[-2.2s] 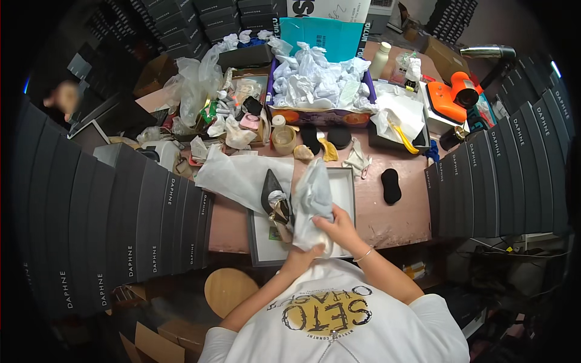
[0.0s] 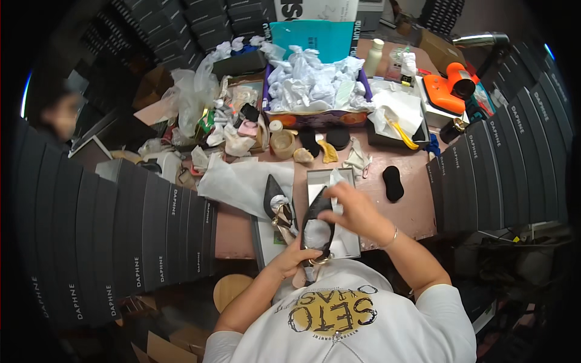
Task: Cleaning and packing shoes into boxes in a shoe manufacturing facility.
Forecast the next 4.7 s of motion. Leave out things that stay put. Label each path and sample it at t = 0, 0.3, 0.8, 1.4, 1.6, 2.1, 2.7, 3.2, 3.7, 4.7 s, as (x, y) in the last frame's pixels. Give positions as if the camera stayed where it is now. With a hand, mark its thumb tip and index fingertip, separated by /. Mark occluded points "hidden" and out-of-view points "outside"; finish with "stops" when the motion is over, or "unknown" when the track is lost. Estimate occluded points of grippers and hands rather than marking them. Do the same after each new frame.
black pointed high-heel shoe: (318, 227) (294, 230) (297, 225) (295, 232) (292, 232) (306, 229) (309, 223) (316, 222) (321, 210) (280, 184)
crumpled white paper stuffing: (317, 232) (326, 203) (328, 196) (328, 196) (328, 196) (328, 196) (312, 228) (316, 218) (318, 207) hidden
black oval sponge: (393, 182) (393, 182) (393, 182) (393, 182) (393, 182) (393, 182) (393, 182) (393, 182) (393, 182) (317, 246)
left hand: (320, 252)/(318, 226) (305, 256)/(294, 230) (289, 234)/(305, 225) (272, 208)/(286, 212) (274, 210)/(285, 213) (306, 224)/(298, 212) (318, 245)/(315, 227) (325, 246)/(320, 227) (323, 231)/(311, 218) (271, 190)/(288, 197)
right hand: (322, 218)/(326, 195) (323, 218)/(322, 202) (289, 233)/(292, 228) (276, 239)/(287, 238) (275, 240)/(285, 239) (331, 212)/(324, 214) (320, 233)/(317, 221) (321, 220)/(319, 207) (333, 203)/(338, 179) (323, 254)/(315, 237)

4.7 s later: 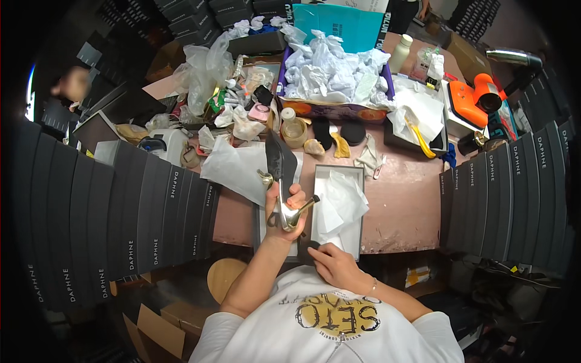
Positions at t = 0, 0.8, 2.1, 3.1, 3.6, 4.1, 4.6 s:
black pointed high-heel shoe: (284, 180) (277, 183) (279, 194) (308, 193) (336, 196) stops
black pointed high-heel shoe: (278, 198) (278, 198) (278, 198) (278, 198) (281, 200) (249, 213) (282, 190)
black oval sponge: (314, 249) (300, 247) (337, 231) (348, 237) (356, 233) (340, 246) (291, 227)
left hand: (274, 184)/(291, 193) (260, 193)/(289, 203) (265, 211)/(296, 194) (302, 200)/(322, 194) (289, 219)/(276, 207) (254, 222)/(264, 222) (285, 202)/(297, 205)
right hand: (319, 257)/(314, 240) (308, 259)/(298, 242) (342, 242)/(339, 221) (351, 244)/(349, 223) (353, 241)/(352, 226) (339, 248)/(338, 232) (304, 244)/(296, 225)

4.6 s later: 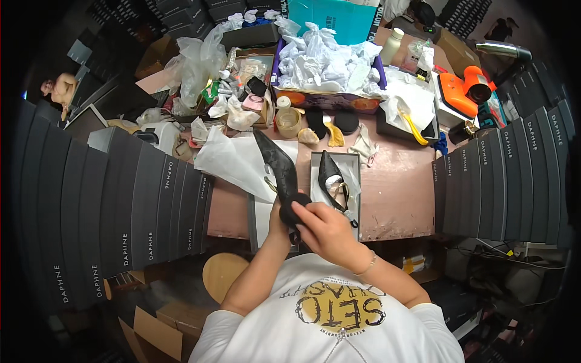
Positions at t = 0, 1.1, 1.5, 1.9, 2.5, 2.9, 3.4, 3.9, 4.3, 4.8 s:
black pointed high-heel shoe: (281, 177) (285, 196) (295, 216) (285, 209) (310, 198) (312, 204) (313, 210) (308, 205) (287, 192) (297, 187)
black oval sponge: (296, 211) (375, 191) (391, 179) stops
off-white cleaning rag: (363, 146) (363, 146) (363, 146) (357, 151) (360, 230) (331, 248) (329, 247) (326, 243) (326, 251) (330, 232)
left hand: (285, 190)/(297, 192) (277, 203)/(301, 209) (286, 224)/(309, 228) (288, 215)/(306, 220) (307, 206)/(324, 215) (312, 215)/(324, 221) (313, 219)/(323, 224) (309, 217)/(321, 223) (290, 200)/(305, 204) (275, 195)/(302, 187)
right hand: (308, 228)/(300, 209) (373, 198)/(377, 182) (370, 147)/(373, 140) (361, 137)/(362, 134) (365, 228)/(363, 219) (332, 259)/(328, 247) (330, 254)/(323, 246) (330, 253)/(324, 245) (334, 255)/(329, 249) (327, 227)/(324, 219)

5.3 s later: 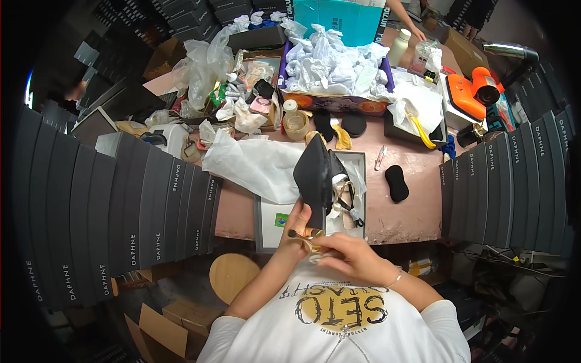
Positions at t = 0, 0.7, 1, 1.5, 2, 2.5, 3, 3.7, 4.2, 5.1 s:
black pointed high-heel shoe: (342, 186) (342, 186) (342, 186) (342, 186) (342, 186) (342, 186) (339, 177) (361, 204) (353, 201) (338, 186)
black pointed high-heel shoe: (314, 191) (320, 196) (296, 187) (298, 202) (286, 190) (261, 190) (277, 185) (325, 205) (313, 209) (310, 222)
black oval sponge: (397, 183) (397, 183) (397, 183) (391, 180) (334, 210) (384, 184) (387, 210) (387, 210) (387, 210) (382, 185)
off-white cleaning rag: (320, 254) (327, 220) (339, 253) (411, 165) stops
left hand: (305, 203)/(315, 196) (306, 207)/(328, 217) (290, 196)/(307, 199) (306, 206)/(310, 199) (310, 192)/(308, 188) (276, 205)/(271, 196) (281, 211)/(269, 192) (322, 231)/(325, 215) (312, 231)/(313, 216) (308, 187)/(317, 181)
right hand: (323, 261)/(316, 242) (330, 227)/(328, 219) (352, 237)/(349, 231) (389, 189)/(394, 177) (352, 221)/(339, 209) (380, 196)/(386, 179) (346, 208)/(351, 187) (371, 223)/(352, 220) (356, 219)/(349, 212) (379, 196)/(387, 176)

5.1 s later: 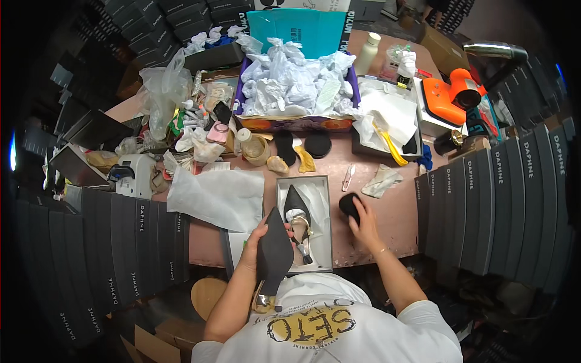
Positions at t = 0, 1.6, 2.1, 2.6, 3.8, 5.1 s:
black pointed high-heel shoe: (298, 220) (297, 217) (286, 229) (286, 266) (379, 217) (310, 290)
black pointed high-heel shoe: (274, 254) (233, 224) stops
white translucent shoe bag: (313, 209) (313, 209) (313, 209) (313, 209) (313, 209) (292, 203)
black oval sponge: (351, 207) (334, 251) (353, 211) (310, 208) (341, 175) (341, 175)
left hand: (265, 225)/(277, 214) (312, 258)/(310, 242) (257, 259)/(262, 239) (266, 247)/(296, 240) (311, 229)/(306, 211) (262, 241)/(277, 221)
right hand: (349, 219)/(355, 198) (336, 251)/(337, 247) (356, 208)/(353, 201) (303, 222)/(311, 195) (379, 248)/(367, 237) (314, 324)/(313, 299)

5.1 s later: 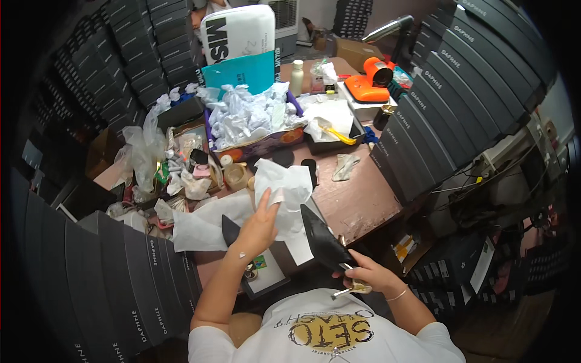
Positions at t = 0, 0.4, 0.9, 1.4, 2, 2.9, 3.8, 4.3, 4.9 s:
black pointed high-heel shoe: (328, 247) (337, 218) (345, 192) (370, 198) (358, 191) stops
black pointed high-heel shoe: (233, 236) (233, 236) (233, 236) (233, 236) (252, 235) (326, 199) (299, 227) (305, 208) (315, 210)
white translucent shoe bag: (283, 191) (322, 189) (336, 188) (372, 198) (358, 191) stops
white translucent shoe bag: (205, 225) (205, 225) (205, 225) (205, 225) (205, 225) (264, 190) (274, 198) (282, 197) (319, 215)
left hand: (271, 227)/(277, 204) (307, 236)/(320, 208) (353, 241)/(370, 220) (356, 253)/(361, 228) (270, 248)/(264, 241) (265, 216)/(259, 221) (278, 212)/(277, 205) (307, 220)/(309, 207) (338, 263)/(328, 237)
right hand: (347, 274)/(335, 258) (340, 218)/(331, 216) (355, 205)/(348, 203) (356, 212)/(357, 205) (294, 250)/(282, 237) (359, 217)/(329, 228) (321, 226)/(307, 242) (321, 210)/(308, 217) (311, 203)/(301, 200)

